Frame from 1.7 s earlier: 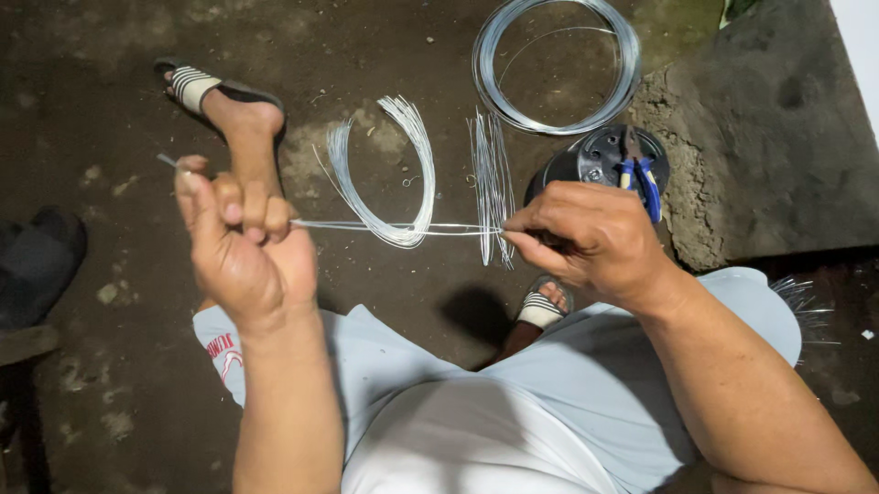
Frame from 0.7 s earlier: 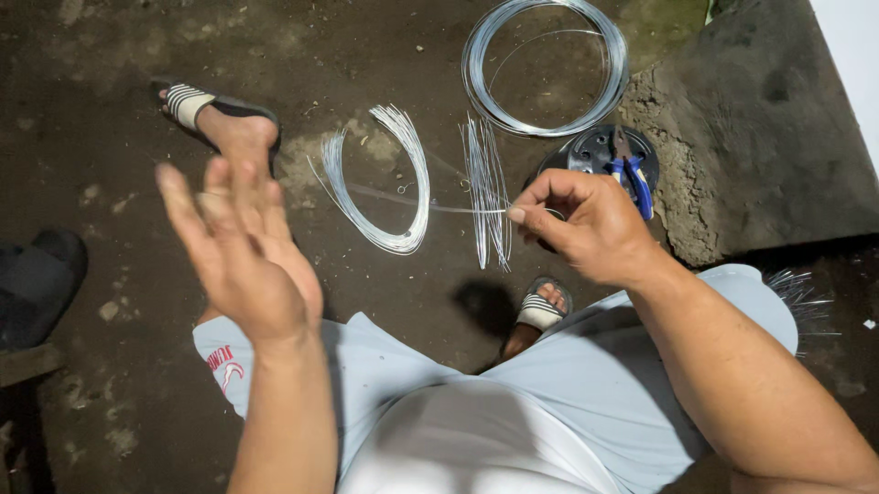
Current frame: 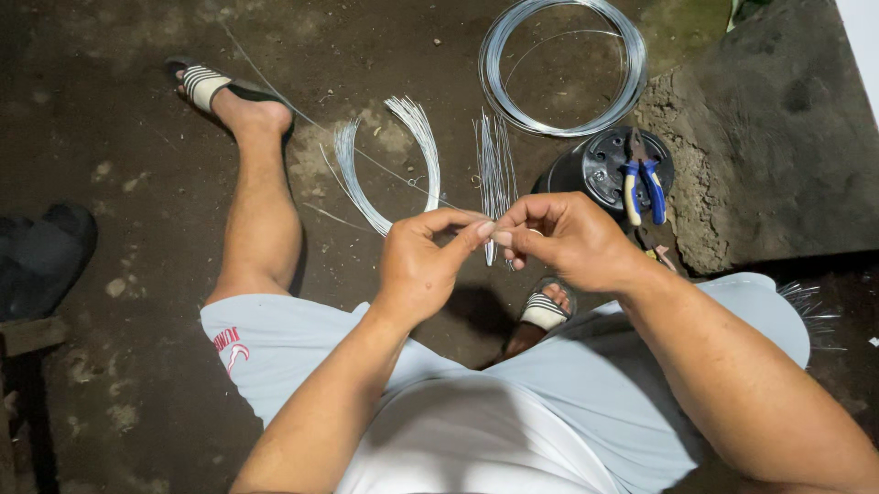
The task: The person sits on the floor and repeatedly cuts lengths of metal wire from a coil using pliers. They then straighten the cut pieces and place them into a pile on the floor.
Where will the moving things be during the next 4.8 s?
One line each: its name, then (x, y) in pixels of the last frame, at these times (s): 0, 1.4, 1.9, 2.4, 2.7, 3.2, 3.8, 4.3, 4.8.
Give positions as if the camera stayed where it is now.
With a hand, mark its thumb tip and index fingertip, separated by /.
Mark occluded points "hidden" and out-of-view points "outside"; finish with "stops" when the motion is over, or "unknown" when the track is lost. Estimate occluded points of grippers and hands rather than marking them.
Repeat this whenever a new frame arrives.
folded silver wire with loop: (433, 200) (458, 212) (440, 234) (476, 239) (451, 220) (453, 225) (471, 234) (471, 248) (542, 249)
left hand: (485, 226)/(487, 224) (476, 248)/(472, 261) (481, 256)/(473, 259) (482, 260)/(478, 283) (471, 249)/(467, 253) (479, 261)/(476, 266) (473, 268)/(470, 265) (484, 253)/(489, 243) (467, 296)/(469, 290)
right hand: (502, 237)/(497, 244) (509, 263)/(503, 242) (494, 259)/(492, 266) (515, 291)/(498, 265) (513, 263)/(502, 251) (491, 266)/(491, 269) (507, 294)/(492, 268) (513, 237)/(547, 253) (641, 143)/(676, 188)

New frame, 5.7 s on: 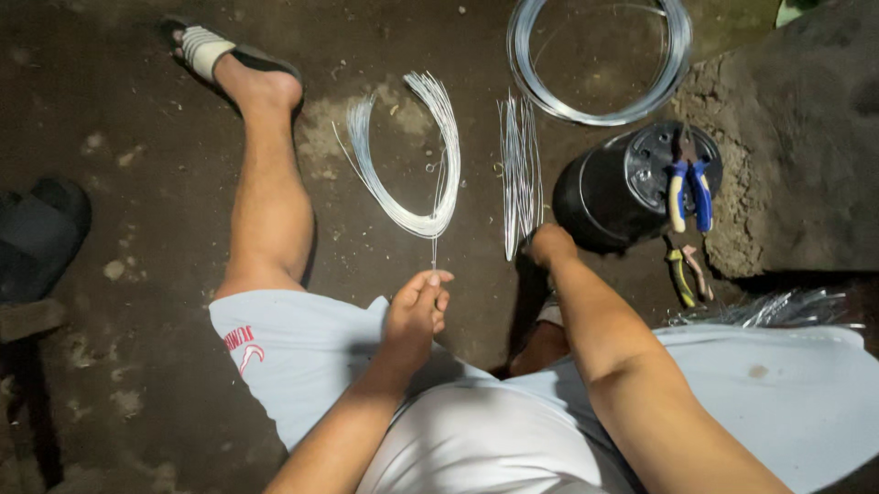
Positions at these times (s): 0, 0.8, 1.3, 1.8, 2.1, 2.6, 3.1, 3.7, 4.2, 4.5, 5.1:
folded silver wire with loop: (434, 247) (438, 231) (412, 156) (318, 123) (330, 122) (338, 126) (416, 161) (428, 161) (426, 162) (440, 161) (495, 173)
folded silver wire with loop: hidden (590, 184) (614, 178) (413, 245) (428, 274) (476, 195) (489, 156) (484, 204) (489, 210) (501, 213) (505, 192)
left hand: (435, 278)/(450, 280) (437, 273)/(453, 272) (414, 218)/(434, 219) (348, 174)/(364, 166) (382, 193)/(398, 191) (382, 208)/(398, 196) (412, 250)/(424, 240) (427, 254)/(438, 240) (415, 259)/(419, 239) (414, 259)/(416, 238) (483, 261)/(501, 245)
right hand: (527, 250)/(541, 241) (547, 223)/(563, 223) (604, 226)/(608, 228) (529, 362)/(528, 364) (493, 371)/(487, 330) (528, 303)/(529, 298) (541, 279)/(544, 274) (515, 296)/(510, 304) (516, 301)/(511, 310) (525, 295)/(520, 308) (504, 269)/(500, 275)

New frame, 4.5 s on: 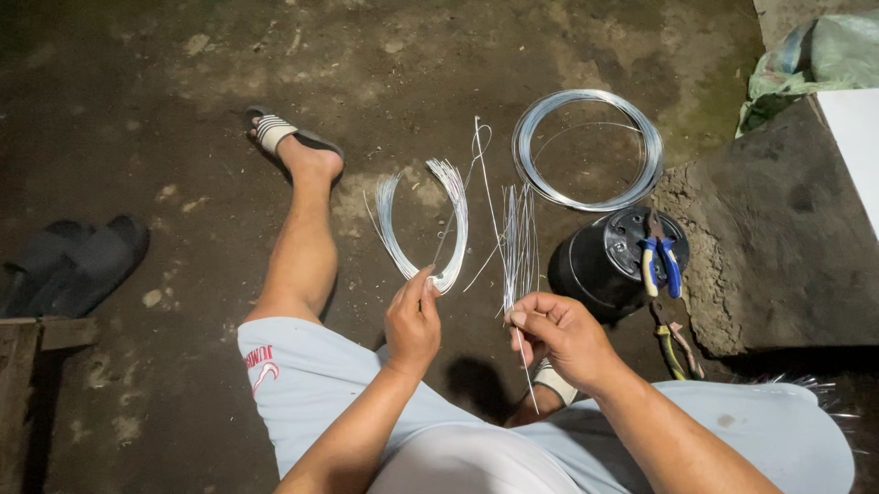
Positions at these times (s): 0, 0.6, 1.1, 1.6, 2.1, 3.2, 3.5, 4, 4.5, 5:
folded silver wire with loop: (455, 209) (496, 224) (495, 239) (496, 238) (526, 279) (518, 282) (517, 285) (517, 292) (513, 292) (505, 281)
folded silver wire with loop: (500, 247) (503, 235) (499, 249) (500, 239) (528, 280) (528, 280) (531, 281) (527, 287) (524, 288) (514, 279)
left hand: (427, 284)/(431, 267) (483, 292)/(498, 283) (487, 293)/(505, 280) (485, 293)/(502, 293) (484, 331)/(494, 345) (527, 282)/(526, 283) (526, 289)/(528, 282) (522, 295)/(524, 285) (517, 297)/(518, 288) (507, 281)/(508, 275)
right hand: (517, 314)/(512, 326) (500, 297)/(497, 303) (494, 298)/(489, 302) (492, 308)/(488, 306) (581, 223)/(566, 220) (537, 268)/(532, 273) (541, 276)/(539, 284) (558, 276)/(546, 280) (563, 279)/(554, 281) (528, 300)/(530, 288)

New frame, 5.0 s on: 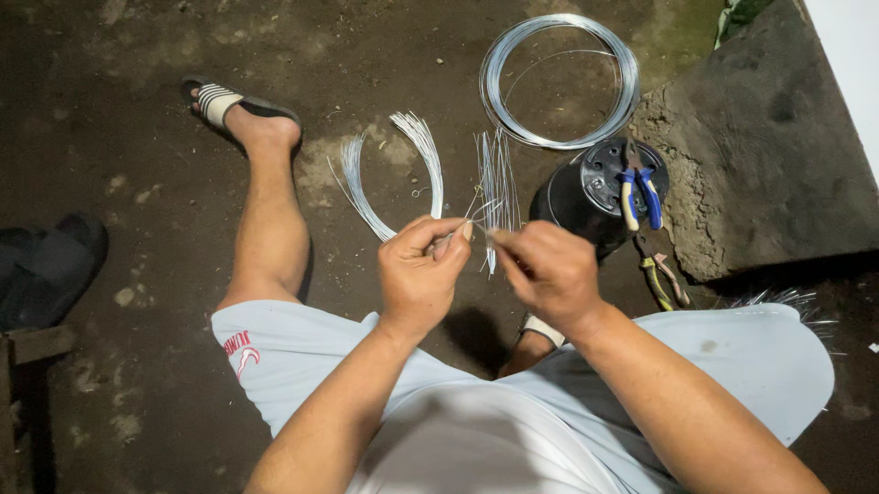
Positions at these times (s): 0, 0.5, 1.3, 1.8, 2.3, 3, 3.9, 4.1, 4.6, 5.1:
folded silver wire with loop: (467, 233) (482, 261) (486, 271) (477, 250) (485, 263) (478, 249) (485, 296) (475, 269) (474, 270) (479, 287)
folded silver wire with loop: (477, 229) (489, 259) (494, 270) (482, 249) (490, 262) (483, 248) (491, 297) (481, 269) (477, 270) (482, 287)
left hand: (469, 233)/(470, 226) (479, 268)/(483, 258) (482, 278)/(485, 271) (467, 254)/(470, 242) (475, 271)/(478, 262) (469, 258)/(474, 240) (474, 297)/(481, 290) (463, 280)/(467, 269) (462, 281)/(465, 273) (465, 296)/(474, 285)
right hand: (495, 249)/(494, 237) (502, 243)/(500, 236) (508, 256)/(502, 256) (495, 264)/(487, 269) (502, 261)/(505, 255) (493, 258)/(487, 266) (491, 277)/(488, 280) (505, 264)/(496, 242) (484, 277)/(483, 260) (492, 301)/(491, 296)

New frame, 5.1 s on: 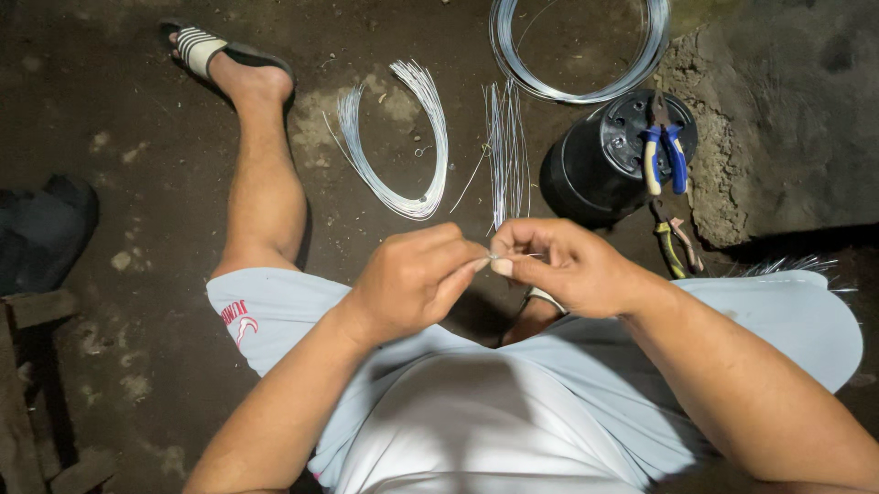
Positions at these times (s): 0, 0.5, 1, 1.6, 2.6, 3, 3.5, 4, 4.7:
folded silver wire with loop: (488, 258) (487, 243) (486, 250) (493, 274) (491, 270) (434, 102) (542, 122) (552, 99) (593, 81)
folded silver wire with loop: (492, 258) (489, 243) (491, 250) (500, 276) (495, 270) (434, 102) (542, 122) (552, 99) (589, 78)
left hand: (473, 268)/(483, 255) (479, 247)/(477, 258) (481, 257)/(482, 257) (473, 296)/(491, 277) (480, 278)/(479, 270) (490, 245)/(465, 188) (462, 226)/(462, 210) (481, 217)/(491, 200) (489, 202)/(507, 175)
right hand: (502, 273)/(500, 267) (500, 253)/(498, 233) (509, 257)/(504, 248) (509, 261)/(513, 284) (514, 276)/(517, 274) (494, 209)/(489, 209) (502, 202)/(493, 205) (503, 209)/(498, 215) (521, 195)/(510, 198)

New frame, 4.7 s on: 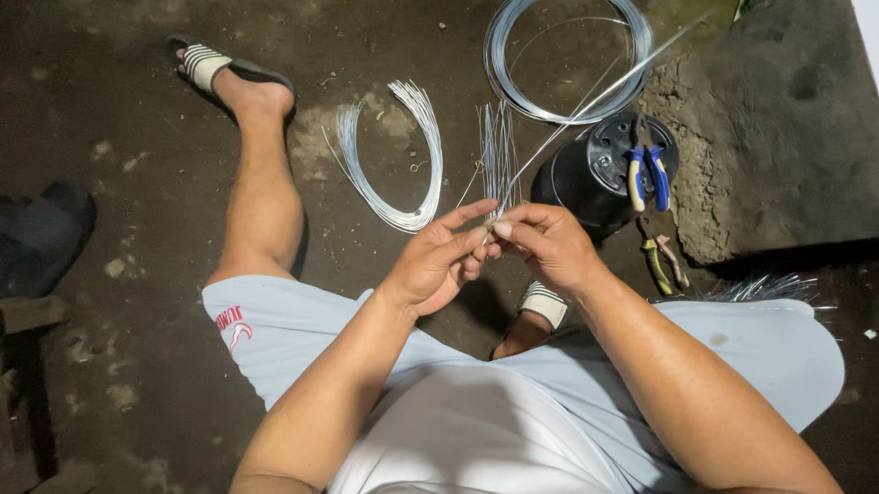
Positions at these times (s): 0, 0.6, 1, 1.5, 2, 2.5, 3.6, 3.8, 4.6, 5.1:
folded silver wire with loop: (570, 123) (570, 110) (550, 114) (526, 115) (507, 101) (501, 100) (503, 98) (506, 101) (505, 105) (491, 88)
folded silver wire with loop: (566, 121) (566, 105) (545, 108) (527, 121) (509, 109) (504, 113) (493, 95) (493, 96) (481, 98) (472, 91)
blue and cream handled pliers: (644, 159) (644, 159) (632, 155) (628, 147) (463, 245) (458, 249) (463, 248) (466, 250) stops
left hand: (476, 233)/(493, 207) (479, 231)/(477, 212) (465, 229)/(462, 217) (445, 229)/(441, 214) (421, 226)/(416, 211) (420, 229)/(419, 213) (423, 225)/(424, 220) (426, 227)/(428, 220) (427, 220)/(437, 228) (415, 223)/(429, 231)
right hand: (507, 227)/(496, 229) (489, 222)/(488, 223) (613, 151)/(644, 128) (623, 160)/(662, 149) (476, 265)/(474, 258) (473, 268)/(482, 260) (474, 269)/(478, 258) (474, 269)/(478, 263) (473, 270)/(471, 251) (474, 268)/(474, 249)

